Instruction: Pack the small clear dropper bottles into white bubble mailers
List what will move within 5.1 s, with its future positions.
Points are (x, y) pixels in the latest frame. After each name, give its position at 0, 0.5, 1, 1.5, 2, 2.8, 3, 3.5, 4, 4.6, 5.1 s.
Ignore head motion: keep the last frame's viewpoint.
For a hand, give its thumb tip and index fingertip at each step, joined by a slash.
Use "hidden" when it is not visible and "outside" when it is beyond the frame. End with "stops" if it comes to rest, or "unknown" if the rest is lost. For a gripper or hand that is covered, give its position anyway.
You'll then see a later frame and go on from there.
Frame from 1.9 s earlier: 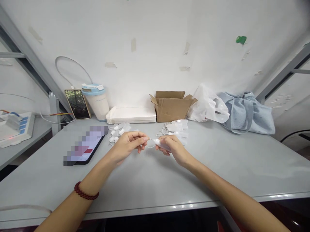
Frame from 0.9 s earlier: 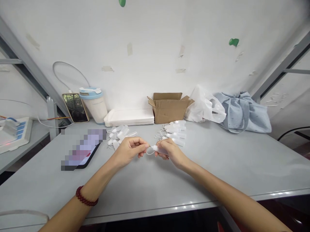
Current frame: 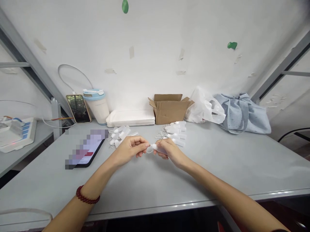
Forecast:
small clear dropper bottle with white cap and loop: (158, 148) (160, 151) (157, 148) (159, 147) (135, 130) (131, 136) hidden hidden hidden hidden hidden
small clear dropper bottle with white cap and loop: hidden hidden hidden hidden (167, 145) (163, 143) (160, 146) (159, 142) (158, 145) (154, 148) (154, 148)
left hand: (150, 145)/(149, 149) (154, 149)/(152, 154) (148, 144)/(147, 149) (146, 141)/(147, 146) (127, 128)/(126, 133) (128, 130)/(127, 134) (139, 137)/(140, 141) (144, 138)/(145, 143) (146, 140)/(145, 147) stops
right hand: (159, 145)/(157, 155) (160, 146)/(160, 156) (159, 145)/(158, 154) (160, 143)/(159, 154) (165, 131)/(164, 133) (162, 146)/(164, 141) (160, 150)/(161, 146) (157, 144)/(158, 144) (157, 147)/(157, 146) (153, 149)/(155, 150) (152, 150)/(154, 150)

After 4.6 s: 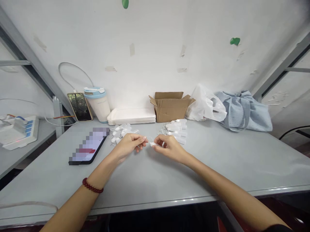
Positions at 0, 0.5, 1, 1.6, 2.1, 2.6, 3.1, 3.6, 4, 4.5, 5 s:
left hand: (149, 137)/(147, 144) (148, 138)/(148, 145) (150, 138)/(147, 146) (150, 139)/(147, 147) (150, 139)/(148, 146) (149, 139)/(147, 146) (150, 138)/(147, 147) (153, 141)/(150, 150) (150, 138)/(148, 145) (152, 140)/(149, 147) (151, 136)/(150, 147)

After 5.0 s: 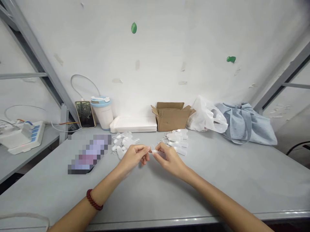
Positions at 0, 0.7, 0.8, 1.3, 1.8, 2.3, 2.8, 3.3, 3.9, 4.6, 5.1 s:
small clear dropper bottle with white cap and loop: (157, 153) (157, 152) (156, 151) (125, 145) hidden hidden hidden hidden hidden hidden hidden
small clear dropper bottle with white cap and loop: hidden hidden hidden hidden (169, 147) (167, 143) (161, 149) (159, 149) (159, 149) (159, 153) (158, 155)
left hand: (152, 146)/(150, 157) (151, 149)/(148, 158) (150, 147)/(146, 155) (116, 136)/(107, 142) (114, 126)/(113, 131) (152, 151)/(152, 151) (150, 145)/(150, 148) (151, 149)/(150, 150) (151, 148)/(149, 150) (151, 152)/(149, 154) (152, 153)/(149, 156)
right hand: (155, 153)/(157, 154) (154, 153)/(155, 153) (153, 154)/(154, 152) (167, 146)/(167, 146) (169, 149)/(169, 147) (167, 145)/(168, 148) (162, 153)/(162, 152) (160, 153)/(159, 151) (160, 154)/(158, 151) (160, 157)/(157, 154) (160, 159)/(157, 157)

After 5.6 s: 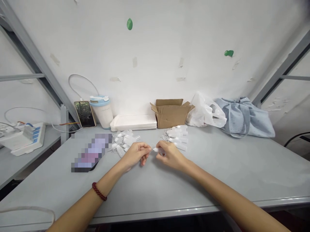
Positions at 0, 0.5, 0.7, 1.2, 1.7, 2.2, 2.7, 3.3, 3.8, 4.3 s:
small clear dropper bottle with white cap and loop: (159, 151) (159, 147) (158, 148) (152, 143) (127, 137) (126, 136) (127, 137) hidden hidden hidden
small clear dropper bottle with white cap and loop: hidden hidden hidden hidden hidden hidden (173, 140) (176, 142) (168, 152) (163, 148)
left hand: (153, 147)/(151, 152) (149, 141)/(150, 147) (152, 146)/(149, 152) (142, 138)/(141, 144) (117, 134)/(115, 140) (119, 135)/(113, 141) (117, 127)/(116, 127) (149, 142)/(148, 141) (154, 148)/(153, 139) (155, 150)/(156, 152)
right hand: (160, 154)/(158, 151) (160, 152)/(158, 149) (160, 152)/(157, 149) (156, 151)/(154, 141) (169, 139)/(167, 136) (171, 142)/(170, 140) (175, 145)/(175, 142) (182, 146)/(180, 145) (167, 153)/(171, 155) (164, 147)/(168, 154)

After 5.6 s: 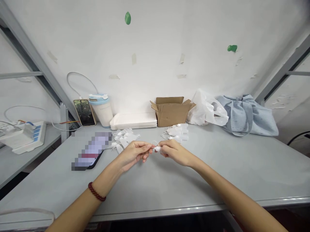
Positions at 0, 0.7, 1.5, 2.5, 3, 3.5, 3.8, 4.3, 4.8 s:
small clear dropper bottle with white cap and loop: (159, 149) (159, 147) (158, 149) (157, 148) (159, 147) (125, 135) hidden hidden hidden
left hand: (152, 145)/(155, 149) (152, 144)/(155, 148) (155, 147)/(154, 156) (153, 144)/(152, 149) (155, 145)/(154, 149) (120, 128)/(119, 131) (122, 128)/(121, 126) (137, 135)/(139, 136) (149, 144)/(150, 140)
right hand: (162, 148)/(167, 155) (163, 147)/(167, 153) (161, 149)/(160, 152) (159, 148)/(156, 143) (161, 147)/(158, 142) (169, 134)/(168, 133) (174, 138)/(172, 137) (175, 142)/(173, 142) (161, 144)/(158, 146)

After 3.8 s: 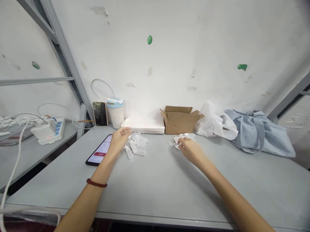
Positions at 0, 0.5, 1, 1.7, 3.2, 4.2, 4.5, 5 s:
left hand: (134, 131)/(132, 129) (147, 139)/(148, 141) (157, 149)/(158, 146) (157, 148)/(159, 149) (158, 147)/(156, 152) (160, 146)/(157, 153) (160, 146)/(159, 151) (161, 149)/(161, 147)
right hand: (181, 146)/(179, 145) (182, 151)/(179, 150) (169, 151)/(165, 152) (172, 146)/(168, 145) (165, 147)/(163, 145) (164, 146)/(165, 144) (166, 145)/(167, 141) (166, 145)/(167, 140)

